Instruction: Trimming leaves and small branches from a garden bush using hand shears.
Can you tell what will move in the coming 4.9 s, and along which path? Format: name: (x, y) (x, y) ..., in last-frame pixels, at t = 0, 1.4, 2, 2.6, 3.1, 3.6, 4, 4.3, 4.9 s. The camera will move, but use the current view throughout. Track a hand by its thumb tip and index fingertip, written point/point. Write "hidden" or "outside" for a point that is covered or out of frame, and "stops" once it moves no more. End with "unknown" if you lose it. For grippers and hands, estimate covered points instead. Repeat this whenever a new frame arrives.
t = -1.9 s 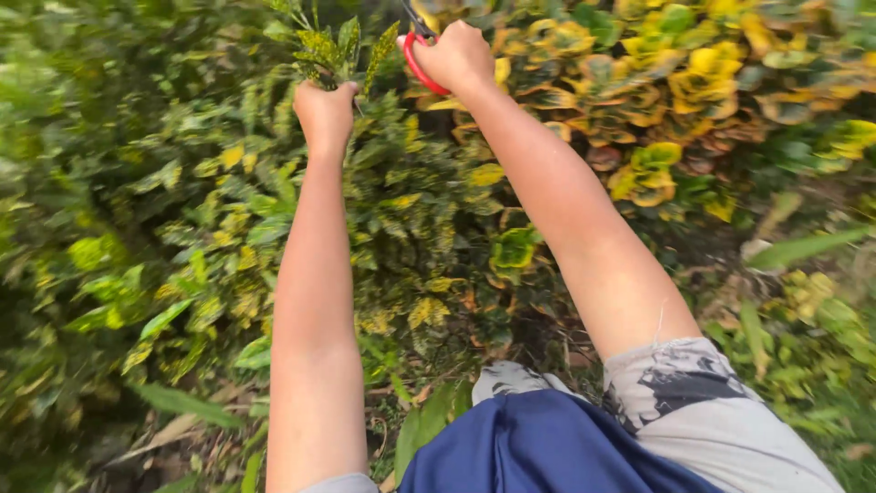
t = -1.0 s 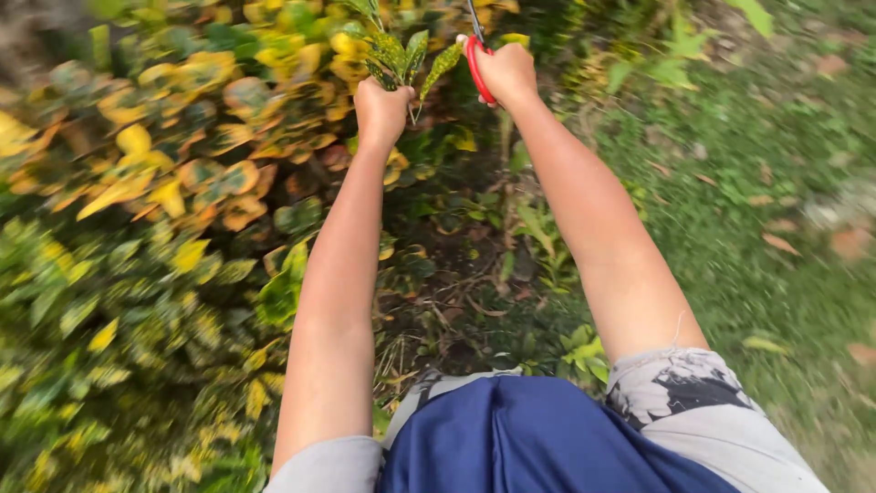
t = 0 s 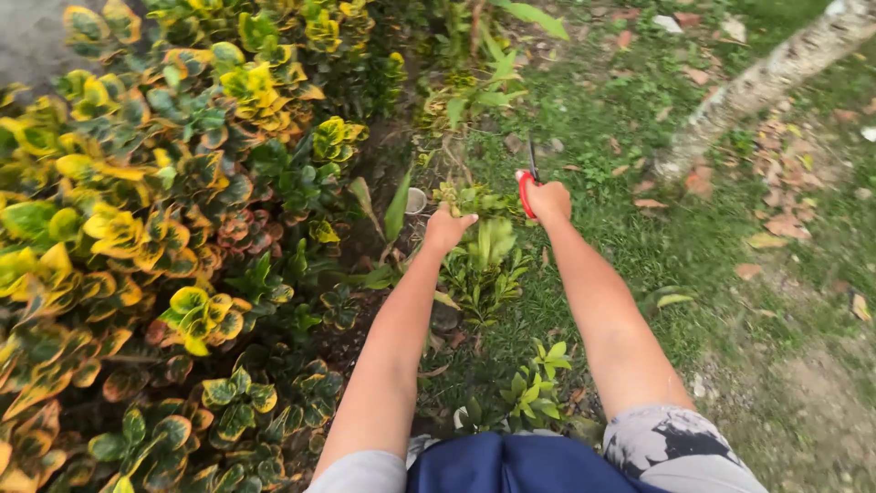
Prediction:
red-handled shears: (530, 179) outside outside outside outside outside outside outside outside
left hand: (476, 218)/(447, 212) outside outside unknown
right hand: (518, 172)/(531, 206) outside outside outside outside outside outside outside outside

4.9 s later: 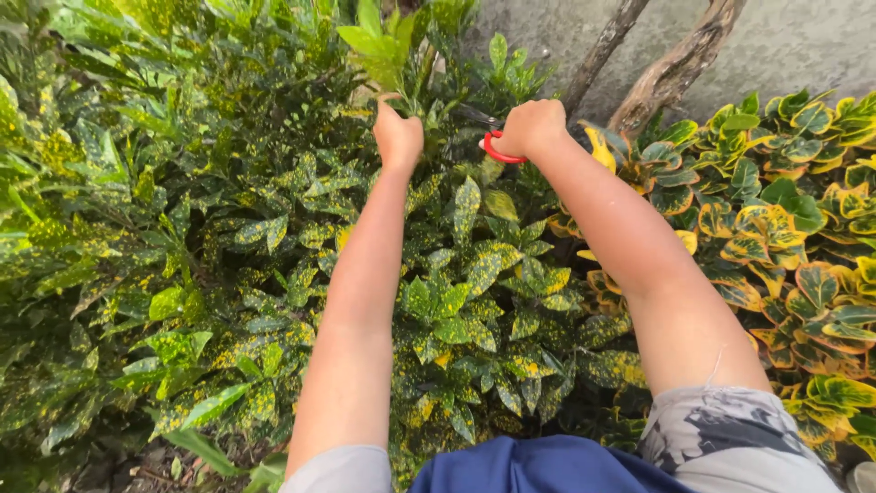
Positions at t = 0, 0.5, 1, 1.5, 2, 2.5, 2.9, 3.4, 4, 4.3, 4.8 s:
red-handled shears: (494, 134) (513, 119) (636, 122) outside outside outside outside outside outside (729, 219) (535, 240)
light green leafy sprig: (387, 55) (414, 57) (555, 98) (806, 188) outside outside outside hidden hidden hidden hidden
left hand: (410, 119)/(396, 100) (429, 117)/(415, 116) (547, 116)/(533, 108) (777, 203)/(771, 190) outside outside outside outside (800, 216)/(766, 203) (652, 193)/(619, 177) (449, 228)/(422, 207)
right hand: (485, 144)/(523, 139) (502, 123)/(546, 116) (620, 124)/(664, 131) (873, 216)/outside outside outside outside outside (873, 243)/outside (711, 215)/(735, 249) (515, 245)/(557, 261)

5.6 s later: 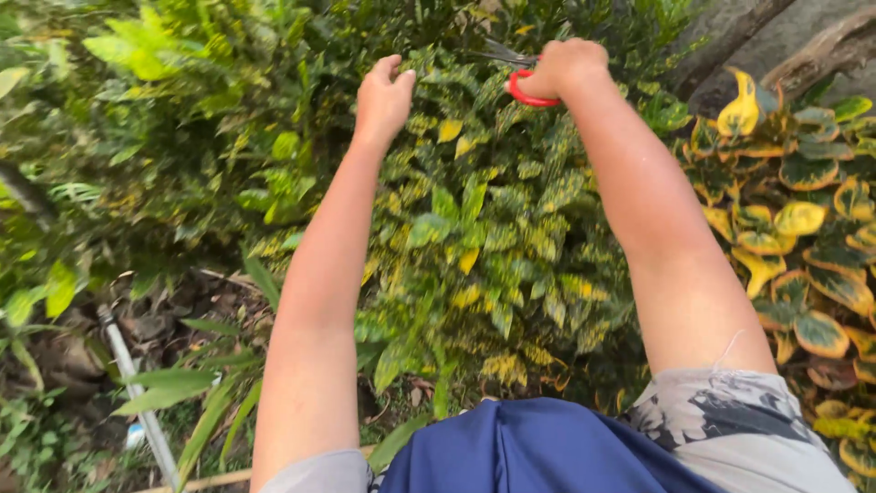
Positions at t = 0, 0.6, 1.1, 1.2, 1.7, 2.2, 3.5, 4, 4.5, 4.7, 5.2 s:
red-handled shears: (524, 73) (558, 48) (551, 51) (547, 54) (530, 68) (528, 89) hidden hidden outside outside outside
left hand: (409, 69)/(397, 55) (486, 23)/(475, 6) (490, 21)/(482, 3) (496, 24)/(486, 5) (496, 16)/(494, 4) (506, 32)/(498, 17) unknown
right hand: (509, 83)/(553, 55) (553, 47)/(588, 47) (549, 56)/(578, 48) (544, 60)/(574, 54) (512, 79)/(555, 57) (514, 95)/(555, 85) unknown

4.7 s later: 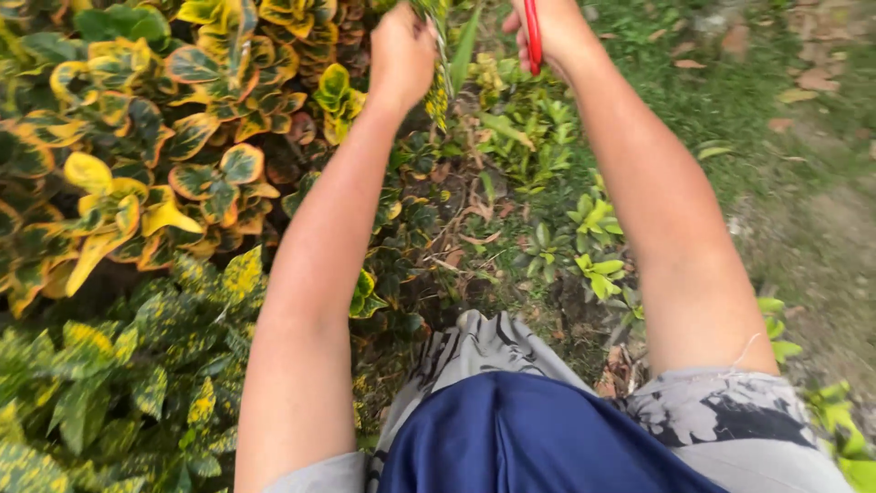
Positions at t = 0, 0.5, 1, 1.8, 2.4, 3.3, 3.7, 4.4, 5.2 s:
red-handled shears: (531, 27) (575, 55) (580, 73) (521, 3) (220, 35) outside outside outside outside
leafy branch tip: (433, 34) outside (540, 21) hidden hidden hidden hidden hidden hidden
left hand: (431, 23)/(428, 27) (536, 74)/(533, 71) (556, 81)/(551, 78) outside (117, 52)/(66, 39) outside outside outside outside
right hand: outside/(506, 30) (564, 39)/(557, 84) (572, 66)/(573, 87) (509, 1)/(522, 23) (194, 57)/(246, 50) outside outside outside outside

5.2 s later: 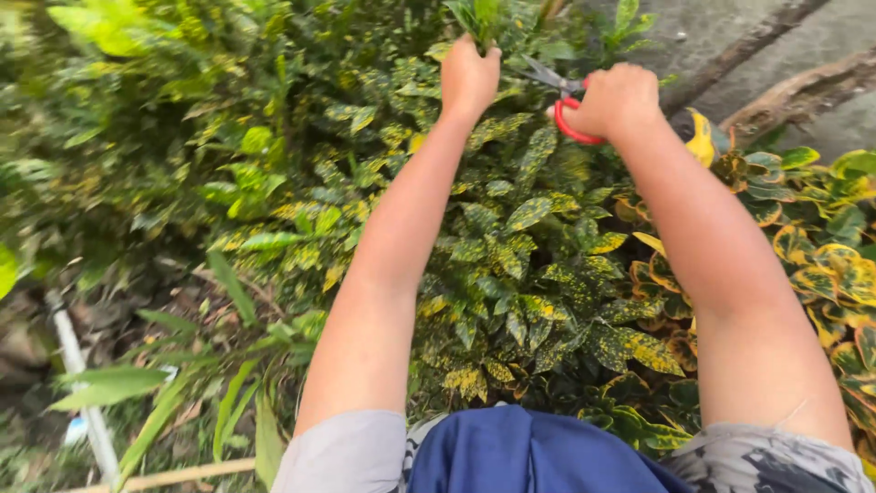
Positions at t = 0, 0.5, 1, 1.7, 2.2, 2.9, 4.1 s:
red-handled shears: (567, 99) (399, 100) (397, 106) (385, 125) (387, 131) (430, 60) (685, 127)
bunch of green leafy sprigs: (482, 19) (271, 78) (284, 98) (324, 58) (334, 52) (340, 2) (619, 94)
left hand: (497, 47)/(485, 43) (294, 103)/(285, 99) (308, 120)/(299, 118) (339, 103)/(330, 94) (343, 94)/(339, 89) (354, 39)/(350, 32) (648, 90)/(635, 81)
right hand: (548, 113)/(598, 96) (390, 118)/(435, 94) (388, 115)/(427, 100) (383, 134)/(409, 109) (381, 141)/(411, 123) (404, 50)/(452, 77) (685, 91)/(662, 105)

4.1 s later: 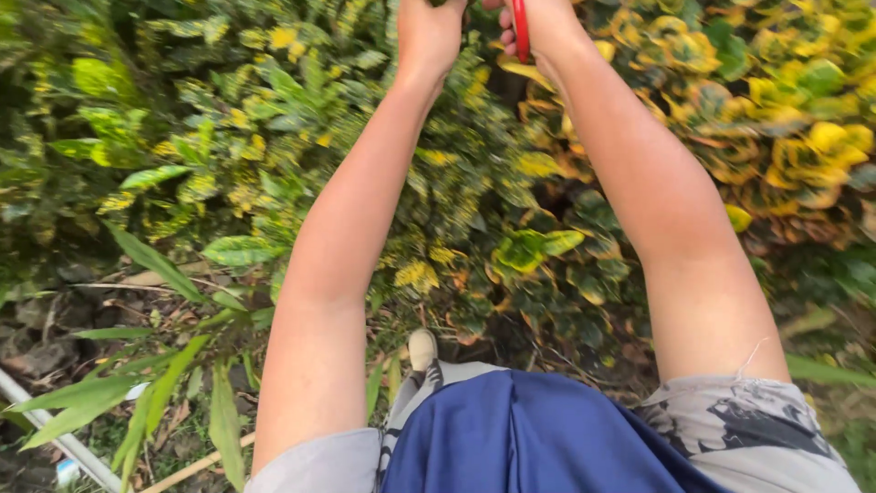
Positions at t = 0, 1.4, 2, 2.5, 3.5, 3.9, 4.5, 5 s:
red-handled shears: (520, 25) (856, 314) (858, 475) outside (589, 102) (388, 89) (192, 105) (160, 112)
bunch of green leafy sprigs: (441, 4) (857, 271) (863, 421) (794, 423) hidden hidden hidden hidden
left hand: outside (817, 310)/(828, 312) (817, 432)/(818, 431) (822, 401)/(809, 379) (538, 102)/(531, 83) (316, 96)/(306, 78) (103, 147)/(82, 132) (91, 164)/(68, 152)
right hand: outside/(493, 7) (850, 302)/(827, 313) (864, 458)/(839, 458) outside/(857, 423) (567, 99)/(580, 108) (368, 104)/(401, 97) (186, 132)/(221, 99) (155, 127)/(185, 92)

